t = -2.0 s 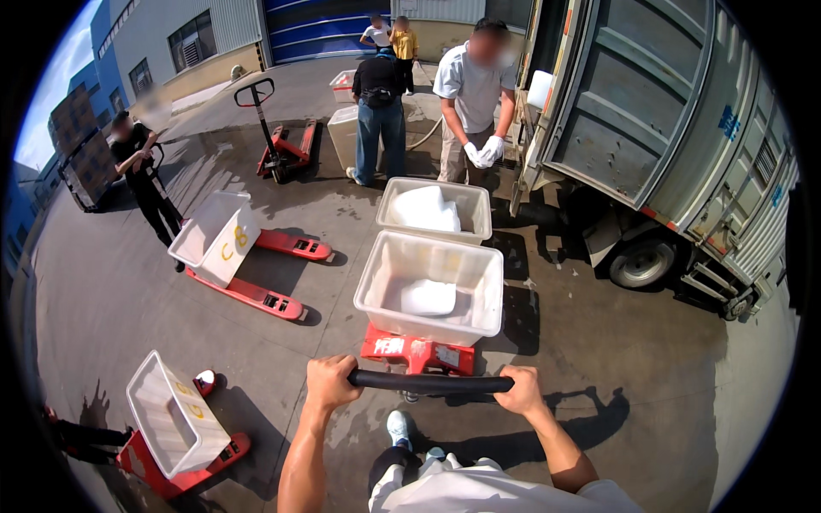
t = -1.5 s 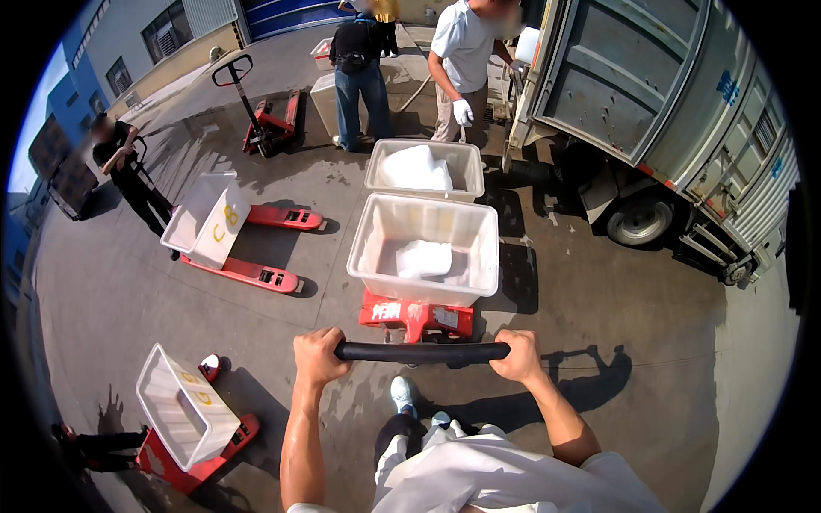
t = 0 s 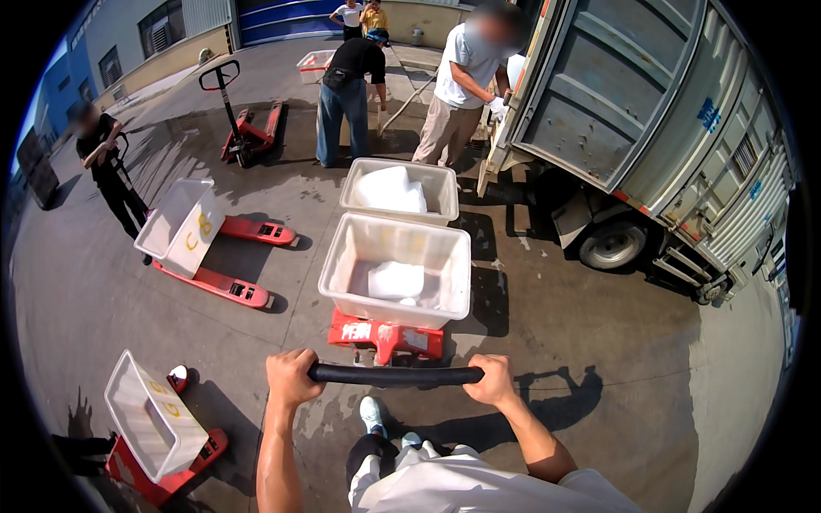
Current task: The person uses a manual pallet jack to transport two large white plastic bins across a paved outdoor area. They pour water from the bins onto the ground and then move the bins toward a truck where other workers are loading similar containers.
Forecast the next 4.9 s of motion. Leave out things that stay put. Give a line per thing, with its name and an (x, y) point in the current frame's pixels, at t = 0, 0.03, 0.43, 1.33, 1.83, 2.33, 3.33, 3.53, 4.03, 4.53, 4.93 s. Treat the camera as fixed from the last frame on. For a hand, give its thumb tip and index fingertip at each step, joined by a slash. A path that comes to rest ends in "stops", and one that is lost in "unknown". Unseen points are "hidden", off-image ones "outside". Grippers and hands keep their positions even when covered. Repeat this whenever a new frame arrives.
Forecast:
red pallet jack with black handle: (386, 339) (385, 339) (385, 340) (350, 357) (369, 342) (368, 347) (368, 349) (376, 346) (383, 345) (382, 343) (376, 344)
left hand: (317, 375)/(311, 367) (317, 375)/(311, 367) (319, 375)/(312, 367) (334, 370)/(328, 357) (323, 374)/(319, 363) (327, 372)/(320, 362) (330, 363)/(323, 353) (324, 366)/(315, 359) stops
right hand: (466, 377)/(474, 371) (466, 377)/(474, 371) (467, 377)/(474, 371) (486, 365)/(491, 360) (474, 373)/(481, 368) (472, 372)/(478, 367) (475, 368)/(481, 362) (467, 370)/(474, 364) stops

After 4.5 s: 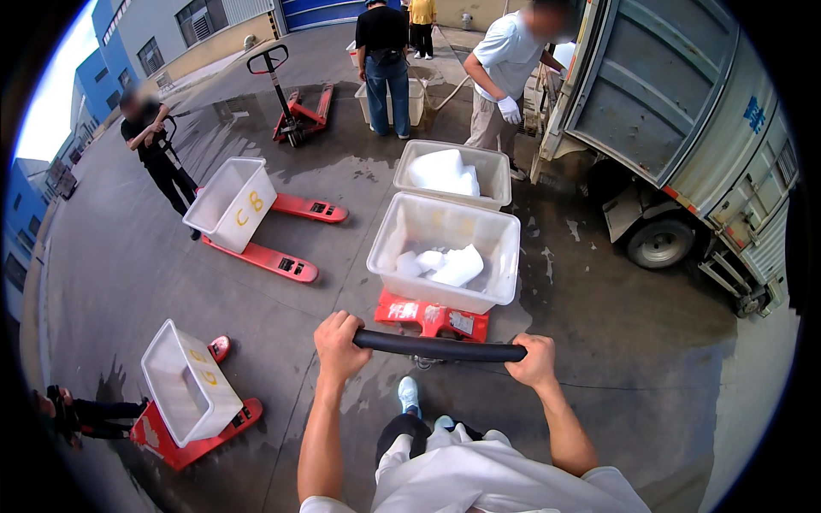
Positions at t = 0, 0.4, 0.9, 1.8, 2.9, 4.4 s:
red pallet jack with black handle: (431, 318) (425, 319) (416, 326) (425, 322) (430, 321) (434, 320)

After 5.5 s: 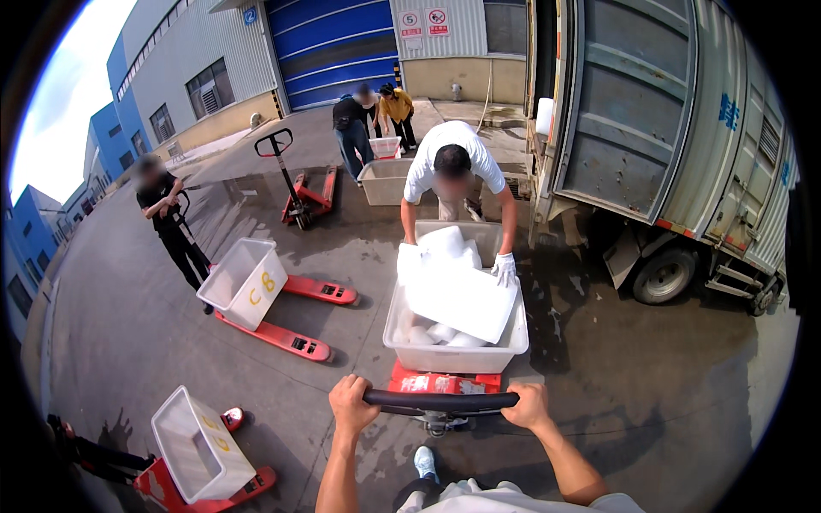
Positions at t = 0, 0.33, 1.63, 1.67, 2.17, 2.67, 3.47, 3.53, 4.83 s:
red pallet jack with black handle: (444, 386) (440, 389) (456, 430) (450, 426) (443, 425) (454, 405) (444, 417) (444, 416) (452, 403)
left hand: (373, 396)/(368, 391) (373, 398)/(367, 392) (400, 426)/(404, 409) (413, 431)/(419, 415) unknown
right hand: (505, 404)/(510, 396) (505, 402)/(509, 394) (492, 411)/(495, 402) (491, 411)/(494, 401) (502, 406)/(505, 398) (487, 413)/(492, 404) (504, 403)/(507, 397) (504, 403)/(507, 397) (497, 410)/(500, 399)

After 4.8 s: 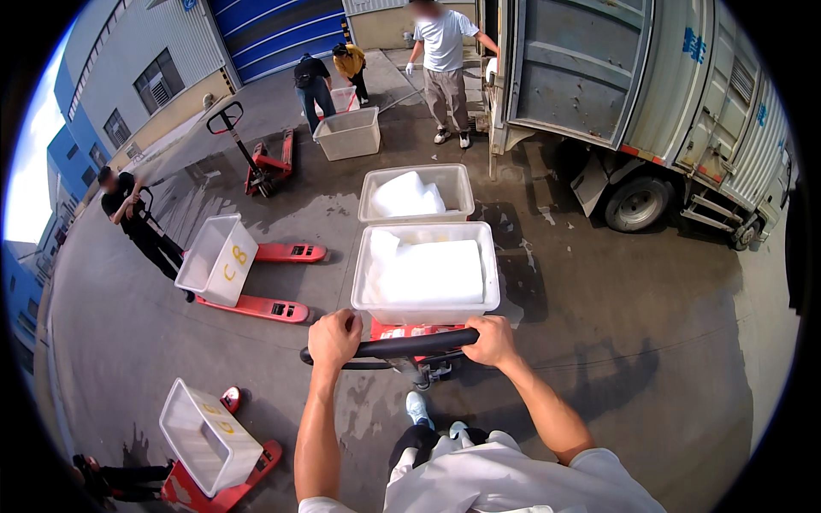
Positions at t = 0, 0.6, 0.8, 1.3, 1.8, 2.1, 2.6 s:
red pallet jack with black handle: (418, 339) (389, 336) (356, 367) (390, 397) (386, 426) (382, 440) (365, 449)
large white plastic bin: (426, 272) (426, 272) (426, 272) (425, 274) (417, 279) (425, 286) (431, 310)
large white plastic bin: (416, 195) (416, 195) (416, 195) (367, 270) (358, 328) (352, 372) (321, 398)
left hand: (357, 320)/(351, 324) (354, 334)/(351, 349) (376, 328)/(374, 338) (374, 457)/(371, 455) outside outside outside
right hand: (466, 342)/(468, 330) (491, 342)/(498, 336) (506, 334)/(501, 321) (394, 320)/(405, 317) (470, 425)/(475, 419) (446, 463)/(451, 465) (432, 473)/(440, 479)

